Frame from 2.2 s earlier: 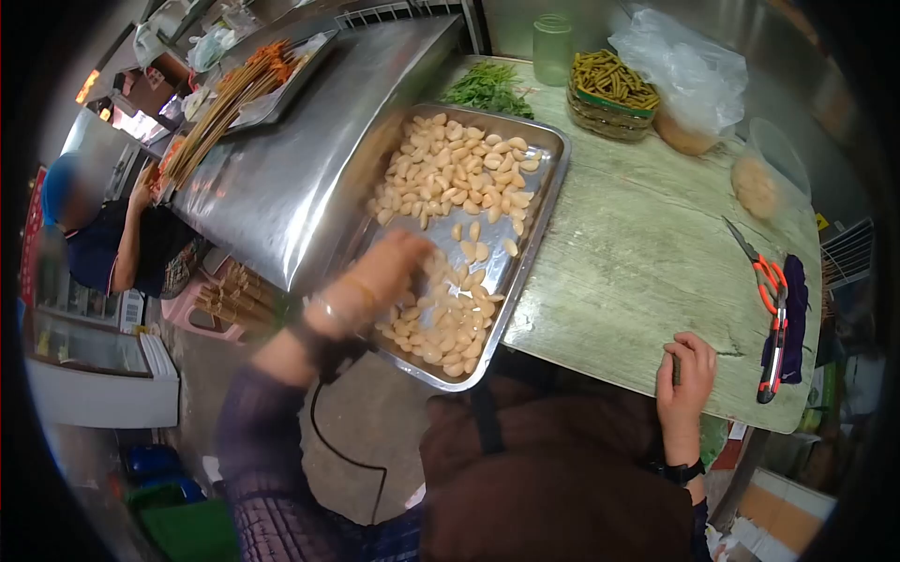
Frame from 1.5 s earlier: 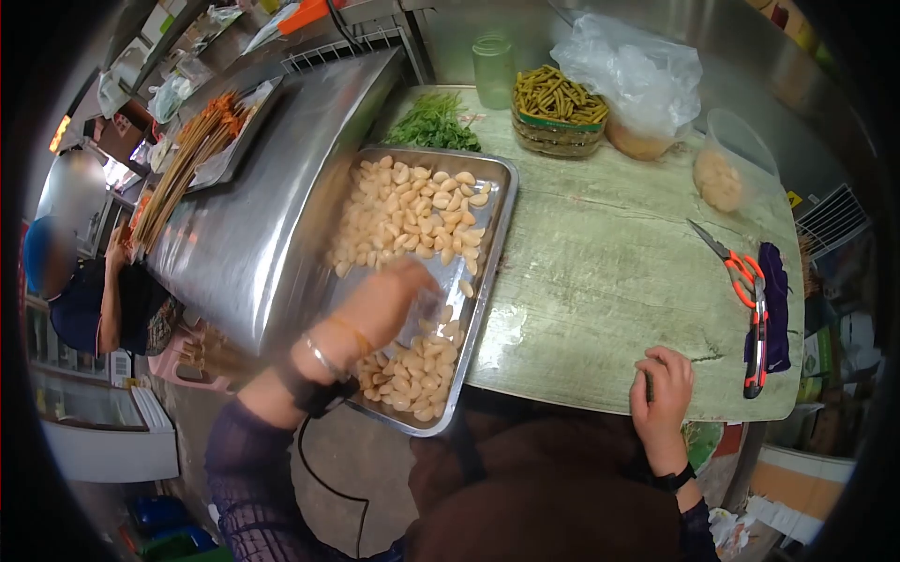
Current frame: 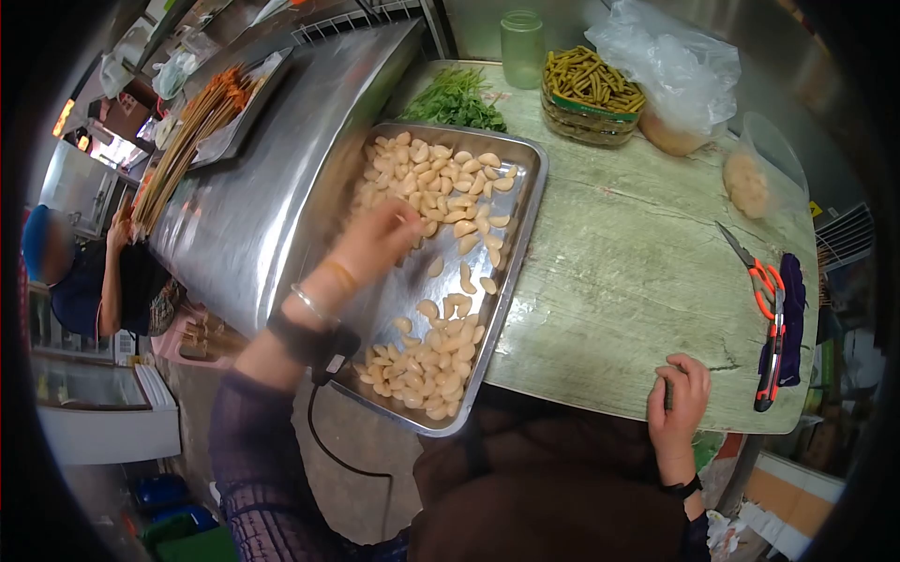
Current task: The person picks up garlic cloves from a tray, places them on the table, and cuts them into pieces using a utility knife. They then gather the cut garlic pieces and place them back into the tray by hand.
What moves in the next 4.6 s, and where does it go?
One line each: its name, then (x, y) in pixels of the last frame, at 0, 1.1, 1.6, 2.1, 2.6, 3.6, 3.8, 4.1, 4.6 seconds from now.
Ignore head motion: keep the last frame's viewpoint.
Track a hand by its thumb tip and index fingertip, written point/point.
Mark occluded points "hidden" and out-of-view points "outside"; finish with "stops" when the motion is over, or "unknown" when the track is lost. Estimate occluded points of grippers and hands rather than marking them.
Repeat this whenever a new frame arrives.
handful of peeled garlic cloves: (404, 225) (446, 230) (448, 224) (386, 203) hidden hidden hidden (461, 166) hidden
left hand: (421, 224)/(414, 227) (464, 237)/(457, 232) (466, 231)/(458, 224) (393, 166)/(405, 170) (493, 179)/(484, 173) (521, 182)/(516, 168) (515, 188)/(509, 176) (477, 136)/(476, 141) (411, 156)/(393, 153)

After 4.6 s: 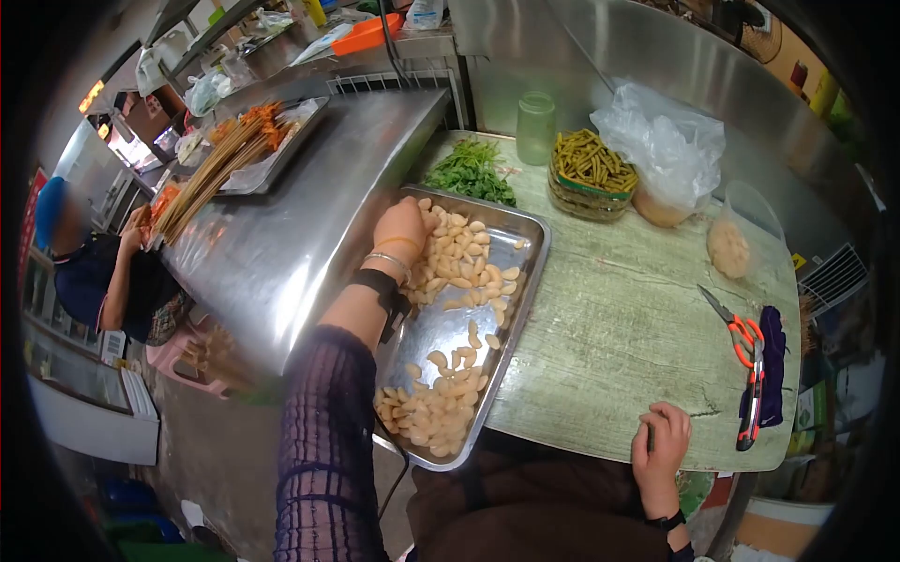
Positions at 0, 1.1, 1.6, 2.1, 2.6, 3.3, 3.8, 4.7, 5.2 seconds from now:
red and black utility knife: (751, 405) (751, 405) (751, 405) (751, 405) (754, 381) (663, 438) (635, 450) (641, 455) (656, 452)
handful of peeled garlic cloves: hidden (411, 283) (516, 346) (621, 397) hidden hidden hidden hidden hidden
peeled garlic clove: hidden hidden hidden hidden hidden (628, 422) (619, 426) (628, 420) (649, 405)
left hand: (431, 220)/(414, 215) (418, 284)/(417, 273) (543, 360)/(542, 357) (624, 393)/(621, 385) (629, 411)/(636, 407) (615, 419)/(627, 418) (602, 429)/(619, 426) (613, 423)/(622, 420) (613, 424)/(623, 414)

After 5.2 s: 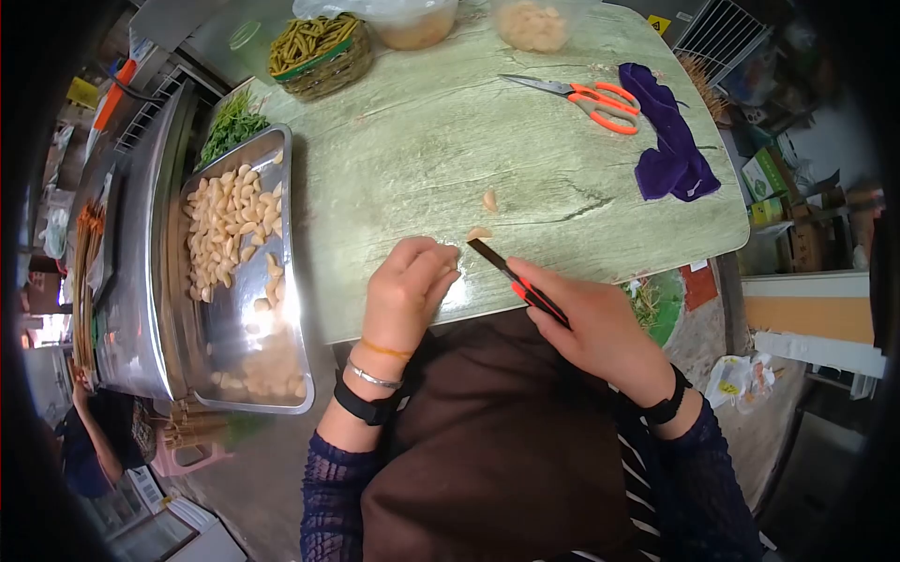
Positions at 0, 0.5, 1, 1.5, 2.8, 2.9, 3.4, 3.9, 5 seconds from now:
red and black utility knife: (522, 285) (504, 287) (485, 294) (499, 301) (502, 291) (501, 291) (501, 290) (478, 303) (544, 271)
peeled garlic clove: hidden (443, 275) (440, 279) (443, 273) (477, 229) (477, 229) (477, 229) (477, 229) hidden
peeled garlic clove: hidden hidden hidden hidden hidden hidden (432, 282) (418, 284) (472, 229)
left hand: (452, 275)/(452, 258) (436, 289)/(444, 279) (435, 288)/(439, 280) (435, 289)/(442, 278) (454, 273)/(433, 270) (449, 274)/(437, 267) (426, 293)/(432, 280) (424, 295)/(425, 288) (464, 256)/(465, 238)
right hand: (534, 309)/(517, 260) (519, 310)/(490, 266) (512, 314)/(474, 280) (522, 322)/(488, 291) (514, 316)/(490, 268) (516, 317)/(490, 268) (515, 318)/(490, 269) (499, 326)/(461, 285) (552, 299)/(534, 248)

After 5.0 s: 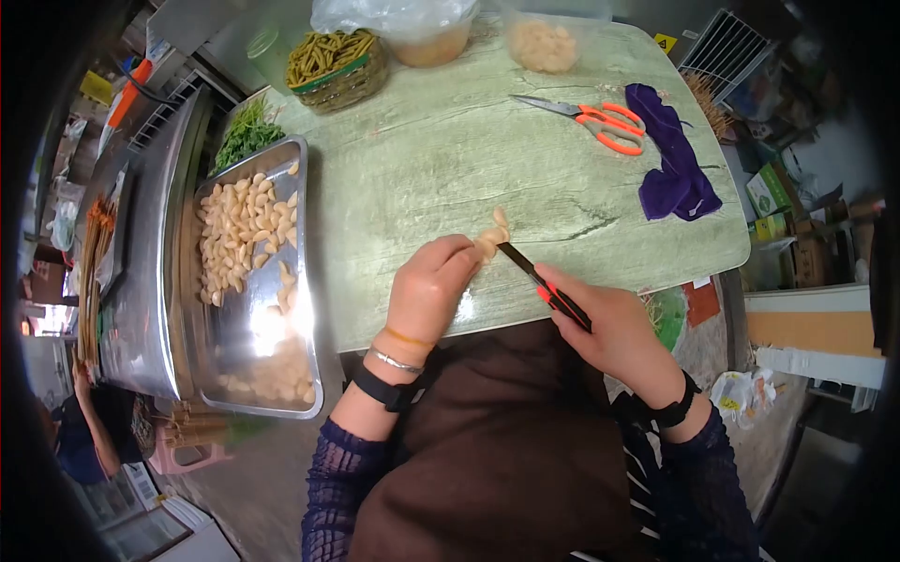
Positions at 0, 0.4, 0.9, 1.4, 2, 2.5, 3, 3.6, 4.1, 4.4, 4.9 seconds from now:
red and black utility knife: (548, 288) (528, 299) (517, 295) (496, 308) (514, 301) (512, 302) (484, 302) (473, 304) (497, 316) (520, 289) (524, 275)
peeled garlic clove: hidden hidden hidden hidden hidden (437, 280) (437, 287) (433, 283) (438, 281) (472, 261) hidden
left hand: (472, 272)/(474, 255) (446, 289)/(442, 268) (456, 284)/(453, 267) (436, 299)/(413, 259) (422, 284)/(414, 272) (432, 291)/(435, 282) (425, 300)/(434, 285) (423, 294)/(430, 289) (427, 292)/(433, 284) (457, 272)/(458, 245) (417, 300)/(395, 271)
right hand: (556, 315)/(540, 266) (539, 326)/(522, 276) (528, 324)/(510, 273) (515, 331)/(490, 288) (524, 323)/(507, 279) (526, 326)/(505, 280) (500, 328)/(473, 283) (494, 323)/(463, 287) (515, 332)/(486, 298) (534, 313)/(511, 264) (541, 301)/(516, 260)

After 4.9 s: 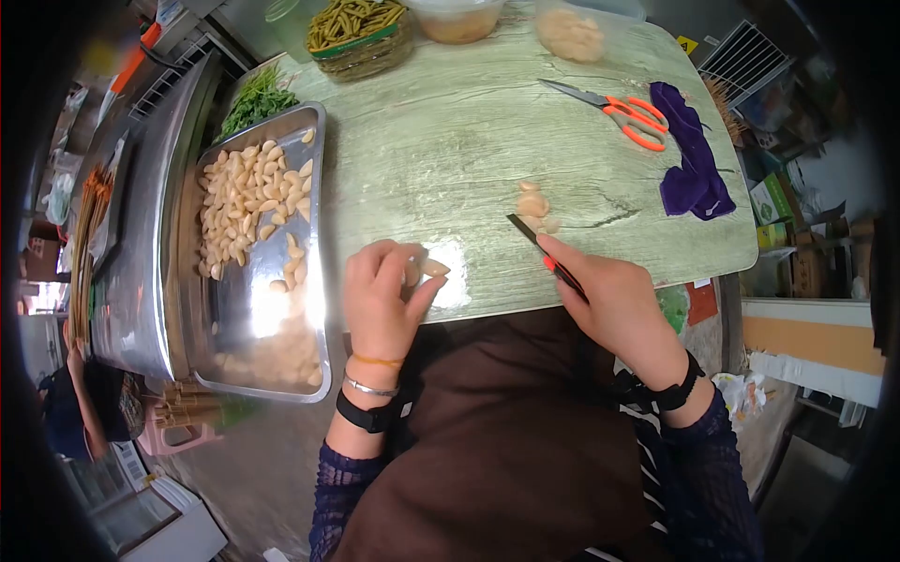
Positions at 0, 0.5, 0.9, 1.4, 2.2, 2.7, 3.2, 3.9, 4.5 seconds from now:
red and black utility knife: (551, 260) (533, 292) (538, 286) (528, 293) (578, 283) (527, 284) (533, 285) (534, 286) (518, 288)
peeled garlic clove: (433, 267) (487, 267) (484, 265) (483, 266) (513, 232) stops
peeled garlic clove: hidden hidden (407, 270) (407, 270) (407, 270) (406, 270) (470, 272) (476, 257) (473, 260)
left hand: (438, 280)/(418, 247) (489, 276)/(489, 265) (475, 279)/(485, 267) (478, 277)/(481, 269) (502, 246)/(509, 232) (420, 285)/(408, 263) (470, 283)/(471, 270) (470, 260)/(473, 250) (466, 267)/(469, 256)
right hand: (566, 288)/(544, 243) (547, 316)/(524, 269) (549, 313)/(527, 263) (545, 317)/(519, 274) (583, 314)/(571, 261) (544, 308)/(521, 263) (545, 310)/(524, 261) (545, 316)/(526, 264) (531, 314)/(508, 265)

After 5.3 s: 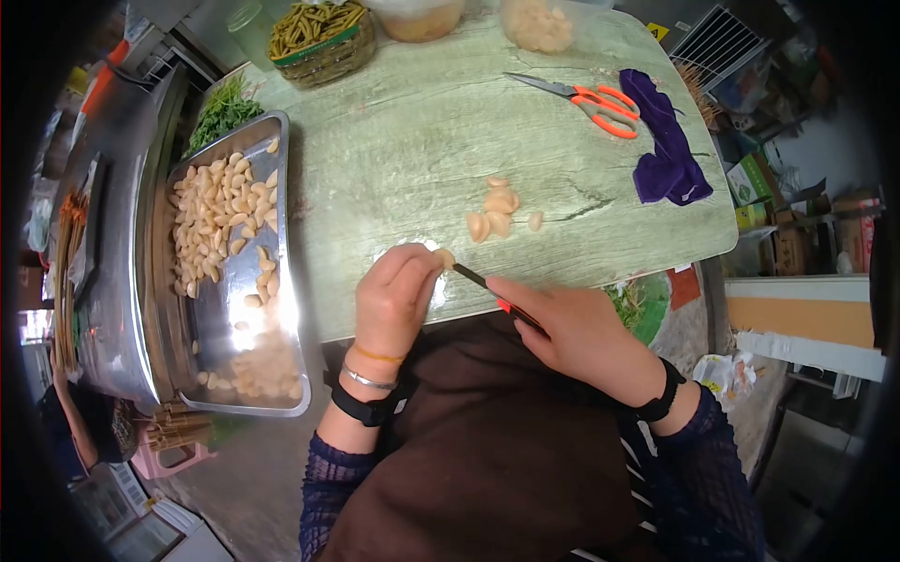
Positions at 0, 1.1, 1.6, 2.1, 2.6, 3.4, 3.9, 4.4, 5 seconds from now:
red and black utility knife: (503, 301) (508, 209) (512, 241) stops
handful of peeled garlic cloves: hidden hidden hidden hidden (229, 272) (221, 297) (218, 312) (172, 340) (215, 322)
left hand: (436, 267)/(436, 258) (203, 330)/(192, 312) (214, 250)/(201, 227) (223, 357)/(227, 339) (226, 285)/(225, 269) (199, 296)/(194, 290) (223, 316)/(218, 304) (163, 315)/(171, 319) (221, 326)/(210, 317)
right hand: (520, 323)/(494, 280) (501, 210)/(489, 196) (503, 257)/(505, 237) stops

